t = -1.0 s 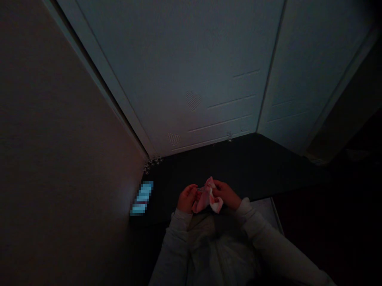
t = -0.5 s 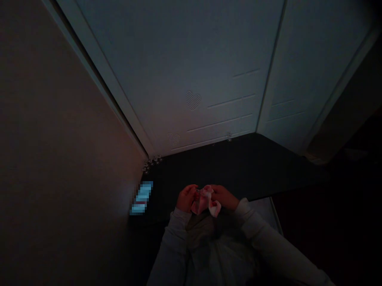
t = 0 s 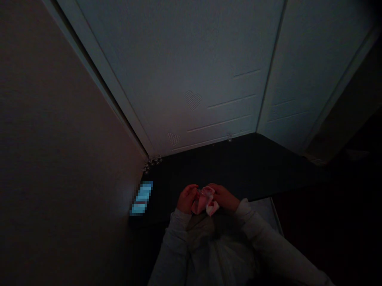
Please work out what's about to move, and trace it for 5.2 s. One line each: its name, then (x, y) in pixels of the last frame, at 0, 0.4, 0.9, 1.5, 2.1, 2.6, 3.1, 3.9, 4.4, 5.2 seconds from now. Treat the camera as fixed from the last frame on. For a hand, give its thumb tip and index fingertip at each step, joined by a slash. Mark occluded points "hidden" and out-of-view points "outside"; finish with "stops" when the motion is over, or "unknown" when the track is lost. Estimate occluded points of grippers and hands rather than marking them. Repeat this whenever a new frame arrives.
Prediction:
right hand: (207, 194)/(205, 195) (208, 193)/(204, 193) (209, 193)/(203, 190) (209, 197)/(201, 193) (212, 198)/(202, 192) (210, 197)/(202, 192) (211, 194)/(204, 190) (213, 194)/(212, 194) (212, 193)/(203, 188) (214, 192)/(212, 187)

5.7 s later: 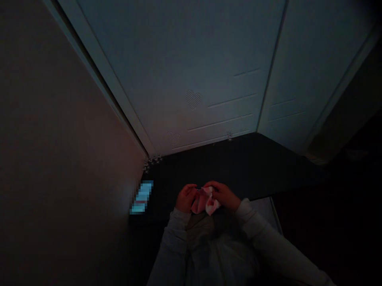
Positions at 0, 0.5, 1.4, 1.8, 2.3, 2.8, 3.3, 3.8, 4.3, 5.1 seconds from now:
left hand: (196, 189)/(196, 187) (198, 191)/(197, 187) (193, 190)/(191, 186) (195, 191)/(191, 188) (204, 200)/(199, 194) (204, 198)/(198, 194) (202, 196)/(197, 192) (202, 195)/(198, 193) (202, 196)/(197, 187) (202, 192)/(199, 191)
right hand: (212, 194)/(204, 188) (212, 194)/(203, 190) (210, 186)/(209, 182) (209, 190)/(205, 185) (205, 192)/(206, 188) (206, 189)/(208, 190) (209, 186)/(205, 187) (206, 191)/(207, 190) (209, 186)/(210, 190) (207, 188)/(209, 187)

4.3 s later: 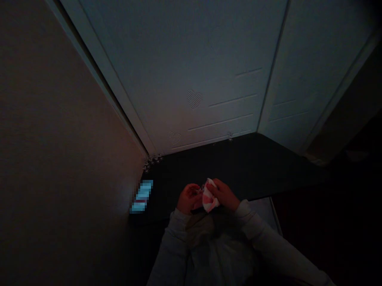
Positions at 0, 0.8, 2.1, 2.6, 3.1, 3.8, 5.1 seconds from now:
left hand: (202, 196)/(196, 186) (202, 192)/(199, 191) (201, 192)/(199, 191) (197, 188)/(198, 192) (201, 192)/(196, 186) (202, 192)/(198, 193) (200, 189)/(198, 196)

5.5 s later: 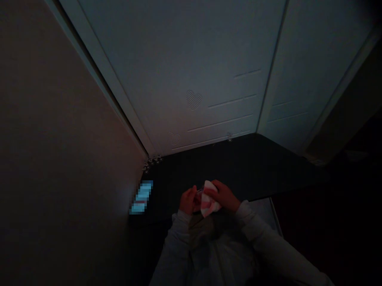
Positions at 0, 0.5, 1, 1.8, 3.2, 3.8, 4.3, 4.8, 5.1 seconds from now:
left hand: (195, 186)/(198, 196) (199, 189)/(199, 191) stops
right hand: (207, 191)/(209, 191) (209, 185)/(208, 189) (211, 185)/(210, 189) (210, 185)/(210, 189) (211, 183)/(209, 189) (206, 190)/(211, 191) (211, 184)/(209, 189) (207, 189)/(212, 192) (209, 185)/(210, 190)

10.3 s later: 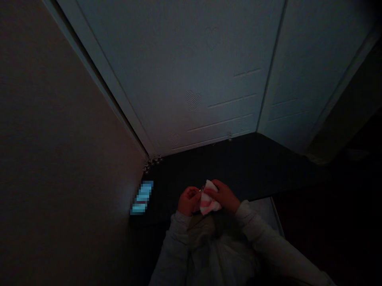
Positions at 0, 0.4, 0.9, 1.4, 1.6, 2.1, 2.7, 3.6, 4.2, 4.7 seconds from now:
left hand: (201, 194)/(198, 191) (198, 192)/(197, 188) (195, 190)/(194, 187) (193, 188)/(198, 190) (195, 189)/(198, 190) (195, 190)/(197, 189) (195, 190)/(196, 188) (195, 189)/(196, 185) (199, 192)/(198, 189) (200, 193)/(198, 188)

